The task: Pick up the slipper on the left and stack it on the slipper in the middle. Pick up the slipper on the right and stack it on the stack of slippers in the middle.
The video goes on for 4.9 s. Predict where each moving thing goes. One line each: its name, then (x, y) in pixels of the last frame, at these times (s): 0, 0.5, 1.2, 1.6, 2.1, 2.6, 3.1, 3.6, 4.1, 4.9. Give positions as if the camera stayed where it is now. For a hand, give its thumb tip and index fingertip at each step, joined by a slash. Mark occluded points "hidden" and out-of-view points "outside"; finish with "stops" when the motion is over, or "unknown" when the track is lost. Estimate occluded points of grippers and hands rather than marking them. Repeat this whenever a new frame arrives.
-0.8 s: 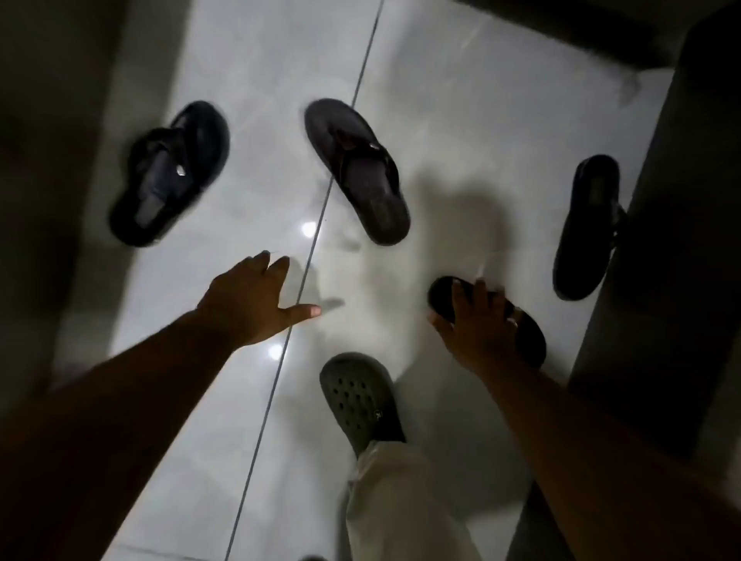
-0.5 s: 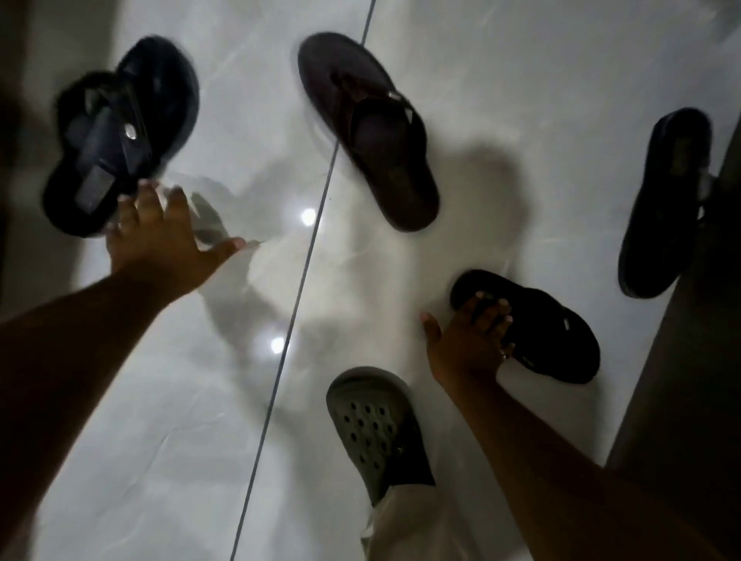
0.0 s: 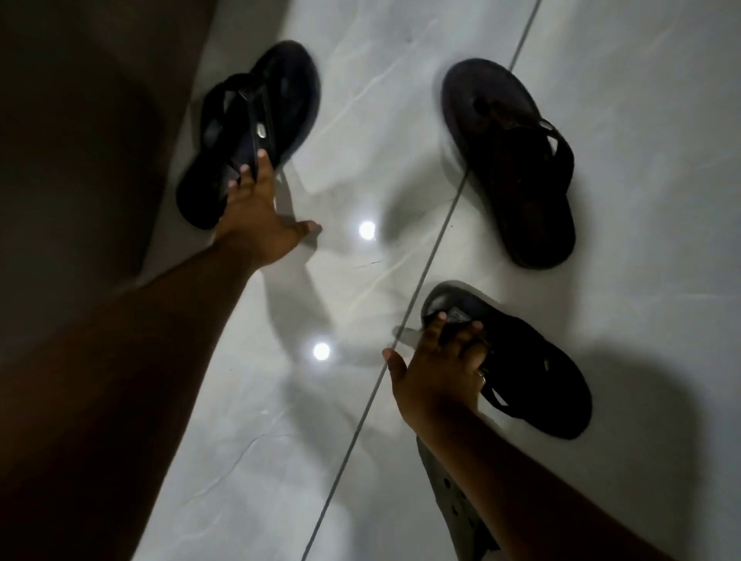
black flip-flop slipper: (249, 132) (229, 255) (251, 401) (256, 454) (246, 477) (229, 496) (335, 482) stops
black flip-flop slipper: (509, 359) (418, 287) (316, 326) (294, 381) (276, 405) (354, 415) stops
brown flip-flop slipper: (512, 162) (512, 162) (512, 162) (512, 162) (512, 162) (512, 162) (512, 162) (499, 154) (435, 188) (351, 203)
brown flip-flop slipper: outside outside outside outside outside outside outside outside (714, 237) (520, 198)
left hand: (320, 226)/(257, 153) (292, 312)/(223, 271) (285, 431)/(272, 408) (297, 473)/(278, 452) (286, 490)/(268, 469) (299, 439)/(259, 415) (546, 224)/(546, 159) (512, 232)/(525, 179) (464, 240)/(453, 181) (395, 214)/(367, 230)
right hand: (392, 346)/(447, 308) (378, 321)/(398, 263) (310, 355)/(309, 315) (303, 411)/(294, 372) (284, 429)/(277, 386) (308, 365)/(312, 308) (614, 270)/(647, 226) outside (596, 264)/(633, 237) (489, 250)/(488, 193)

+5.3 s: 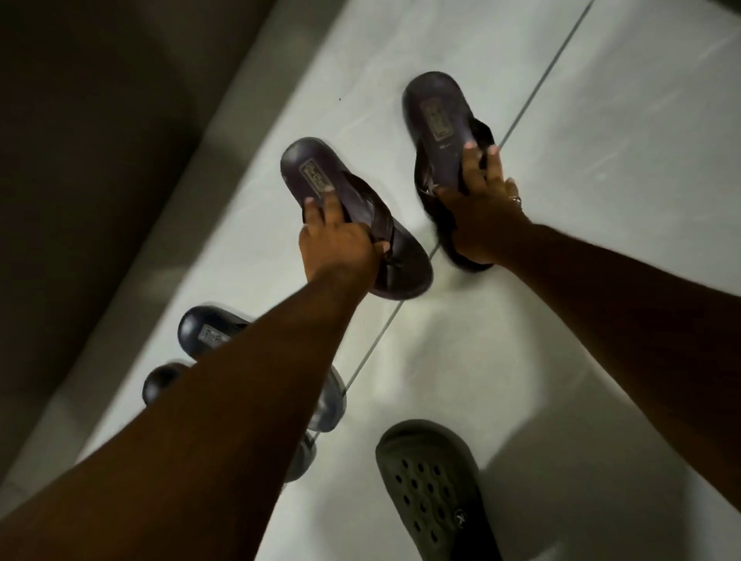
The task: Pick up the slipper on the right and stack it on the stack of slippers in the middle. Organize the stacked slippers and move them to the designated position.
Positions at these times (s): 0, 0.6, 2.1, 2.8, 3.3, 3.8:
black flip-flop slipper: (222, 421) (222, 421) outside outside hidden hidden
black flip-flop slipper: (262, 365) (262, 365) (130, 543) (274, 436) stops
brown flip-flop slipper: (355, 220) (360, 208) (370, 186) (370, 186) (359, 192) (383, 142)
brown flip-flop slipper: (452, 171) (395, 136) hidden (349, 190) (391, 129) (422, 68)
left hand: (386, 243)/(361, 229) (390, 217)/(369, 206) (185, 560)/(135, 507) (260, 389)/(202, 326) (393, 223)/(360, 176) (420, 176)/(385, 121)
right hand: (447, 221)/(434, 183) (429, 190)/(400, 158) (219, 517)/(185, 476) (315, 286)/(316, 231) (412, 188)/(406, 150) (440, 136)/(437, 95)

